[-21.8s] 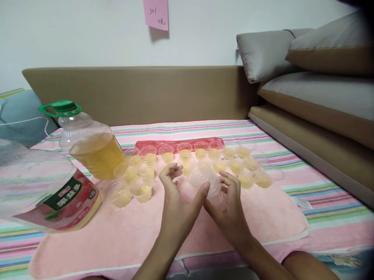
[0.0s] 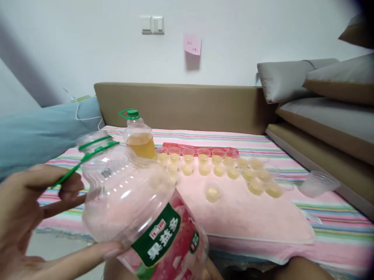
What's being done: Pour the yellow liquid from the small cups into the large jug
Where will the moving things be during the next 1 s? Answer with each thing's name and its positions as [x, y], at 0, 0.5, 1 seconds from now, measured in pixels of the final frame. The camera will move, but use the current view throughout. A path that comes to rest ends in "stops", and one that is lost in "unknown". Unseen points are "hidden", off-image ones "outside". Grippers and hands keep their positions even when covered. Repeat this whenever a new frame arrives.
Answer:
large clear jug with pink label: hidden [72, 189] [90, 169]

